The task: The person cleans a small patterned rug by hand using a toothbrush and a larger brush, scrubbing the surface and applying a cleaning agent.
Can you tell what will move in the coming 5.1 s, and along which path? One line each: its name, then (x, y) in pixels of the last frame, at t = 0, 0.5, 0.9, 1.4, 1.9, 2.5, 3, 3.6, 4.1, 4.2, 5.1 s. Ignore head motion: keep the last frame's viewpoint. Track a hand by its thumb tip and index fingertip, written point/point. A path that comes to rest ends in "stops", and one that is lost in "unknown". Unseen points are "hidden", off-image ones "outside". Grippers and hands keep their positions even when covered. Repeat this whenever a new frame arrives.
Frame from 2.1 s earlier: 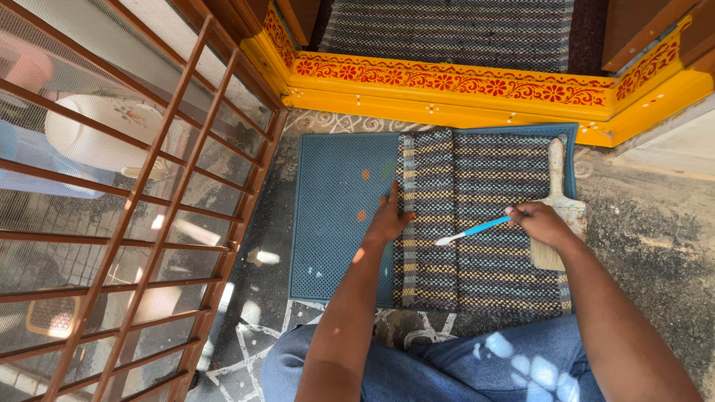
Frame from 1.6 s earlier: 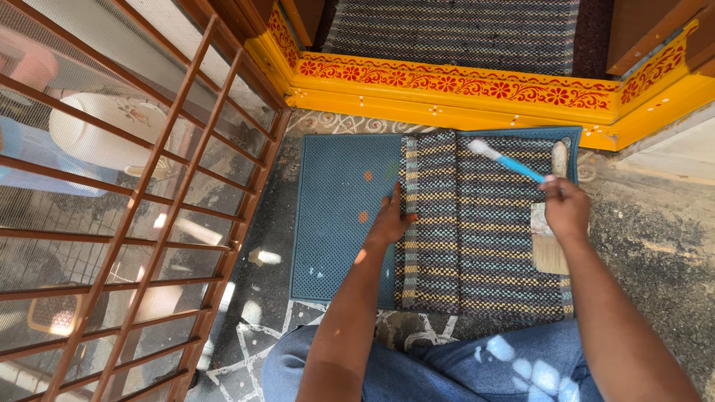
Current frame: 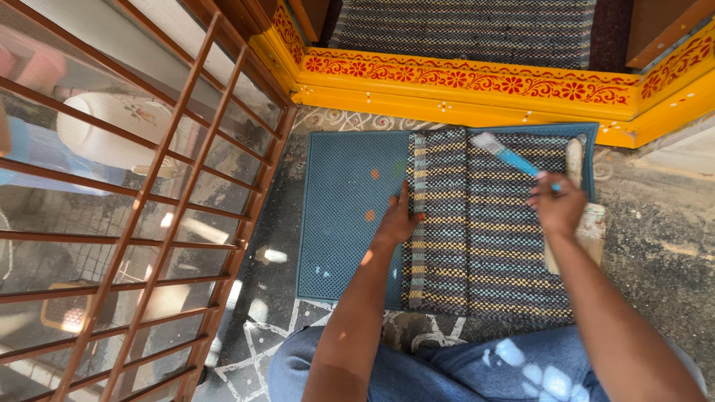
blue and white toothbrush: (517, 163) (499, 169) (494, 176) (497, 182) (493, 188) (446, 210) (446, 214) (446, 214) (446, 214) (446, 214) (515, 191)
large wide paintbrush: (585, 217) (585, 217) (585, 217) (585, 217) (585, 217) (585, 217) (585, 217) (621, 241) (678, 264) stops
right hand: (541, 176)/(537, 178) (528, 179)/(527, 180) (522, 191)/(518, 187) (524, 195)/(531, 204) (516, 211)/(515, 213) (460, 239)/(467, 249) (488, 231)/(491, 228) (584, 252)/(654, 214) (602, 219)/(644, 196) (543, 209)/(567, 189) (518, 202)/(527, 200)

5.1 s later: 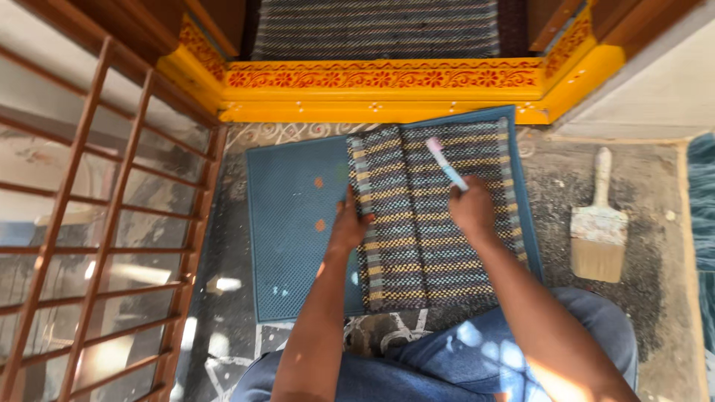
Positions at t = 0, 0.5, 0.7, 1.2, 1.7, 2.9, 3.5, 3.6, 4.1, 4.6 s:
small striped woven rug: (436, 216) (431, 210) (426, 214) (388, 216) (392, 208) (394, 185) stops
blue and white toothbrush: (452, 175) (514, 169) (480, 162) (364, 176) (431, 176) (420, 194) (406, 188) (450, 169) (453, 157) (496, 162)
left hand: (372, 215)/(345, 183) (370, 213)/(344, 183) (371, 214)/(344, 183) (351, 192)/(347, 187) (363, 183)/(352, 172) (393, 235)/(367, 197) (390, 272)/(358, 198) stops
right hand: (456, 186)/(464, 183) (498, 191)/(520, 188) (474, 184)/(484, 183) (374, 191)/(370, 190) (412, 194)/(418, 199) (435, 213)/(437, 213) (420, 210)/(420, 205) (456, 191)/(455, 185) (456, 178)/(455, 177) (488, 184)/(486, 181)

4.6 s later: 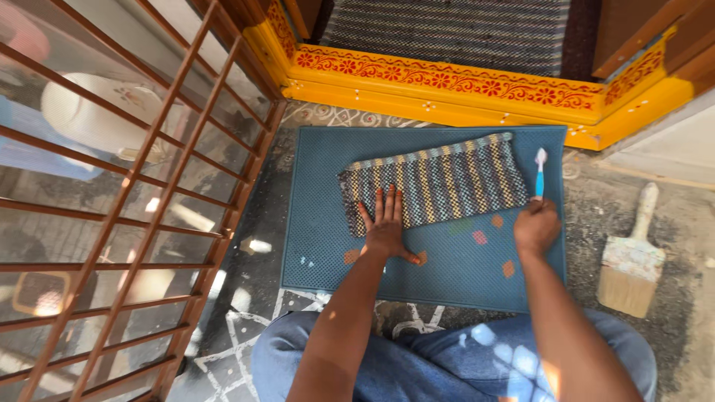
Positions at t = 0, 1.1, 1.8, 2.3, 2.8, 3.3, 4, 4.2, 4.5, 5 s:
blue and white toothbrush: (540, 183) (473, 194) (472, 208) (471, 210) (475, 209) (513, 198) (500, 199) (478, 211) (494, 216) (483, 225)
left hand: (416, 269)/(396, 193) (417, 267)/(396, 193) (417, 269)/(397, 194) (419, 269)/(397, 195) (419, 268)/(397, 196) (419, 271)/(397, 196) (419, 269)/(397, 195) (419, 270)/(396, 196) (416, 272)/(393, 202) (407, 253)/(389, 179)
right hand: (528, 203)/(526, 200) (489, 214)/(488, 215) (493, 220)/(493, 226) (495, 218)/(495, 225) (497, 219)/(497, 222) (521, 214)/(522, 220) (518, 214)/(519, 220) (499, 220)/(500, 229) (507, 229)/(511, 236) (509, 210)/(526, 213)

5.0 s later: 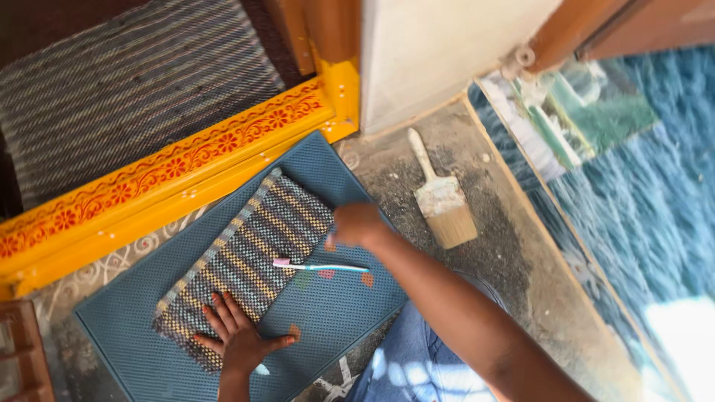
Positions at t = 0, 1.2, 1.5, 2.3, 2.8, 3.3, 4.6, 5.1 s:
blue and white toothbrush: (321, 267) (321, 267) (329, 272) (339, 278) stops
large wide paintbrush: (439, 192) (324, 205) (318, 194) (335, 180) (324, 192) (294, 210) (303, 198) (316, 215)
left hand: (295, 340)/(220, 295) (301, 326)/(237, 299) (306, 292)/(308, 265) (299, 324)/(282, 290) (298, 299)/(267, 278) stops
right hand: (332, 235)/(347, 223) (311, 200)/(318, 191) (306, 200)/(308, 184) (325, 183)/(326, 168) (321, 191)/(318, 187) (295, 210)/(297, 200) (301, 195)/(305, 187) (312, 198)/(316, 193)

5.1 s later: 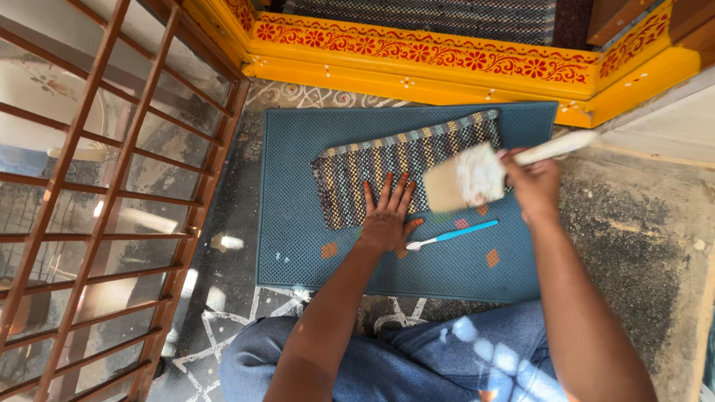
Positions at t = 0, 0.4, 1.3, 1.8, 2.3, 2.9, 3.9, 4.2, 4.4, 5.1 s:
large wide paintbrush: (498, 170) (543, 154) (557, 158) (546, 150) (493, 145) (508, 139) (497, 143) (493, 162) (541, 146) (543, 144)
right hand: (511, 152)/(518, 152) (540, 148)/(548, 145) (553, 152)/(563, 146) (535, 147)/(548, 142) (482, 159)/(491, 153) (502, 147)/(515, 140) (490, 151)/(505, 145) (511, 145)/(518, 143) (540, 136)/(554, 131) (525, 155)/(541, 133)

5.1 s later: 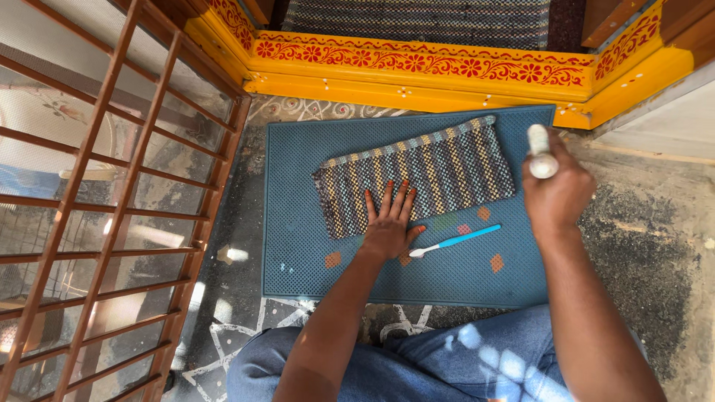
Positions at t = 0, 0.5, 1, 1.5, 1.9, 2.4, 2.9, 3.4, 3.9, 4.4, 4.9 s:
small striped woven rug: (413, 175) (413, 175) (413, 175) (413, 175) (413, 175) (413, 175) (413, 175) (418, 177) (414, 184) (421, 190) (424, 188)
large wide paintbrush: (540, 147) (483, 174) (448, 184) (514, 152) (410, 188) (398, 164) (365, 178) (365, 162) (323, 162) (326, 168) (355, 170)
left hand: (424, 226)/(412, 191) (423, 226)/(411, 191) (424, 228)/(411, 195) (425, 226)/(414, 190) (432, 202)/(409, 170) (413, 173)/(402, 167) (374, 167)/(370, 170) (370, 150)/(365, 149) (337, 149)/(329, 146) (336, 159)/(327, 167) (361, 161)/(355, 161)
right hand: (523, 159)/(537, 137) (470, 177)/(478, 160) (442, 189)/(443, 169) (495, 153)/(511, 132) (412, 204)/(421, 167) (426, 210)/(436, 179) (445, 203)/(452, 176) (446, 200)/(454, 175) (482, 186)/(501, 181) (486, 182)/(507, 177) (488, 183)/(509, 175)

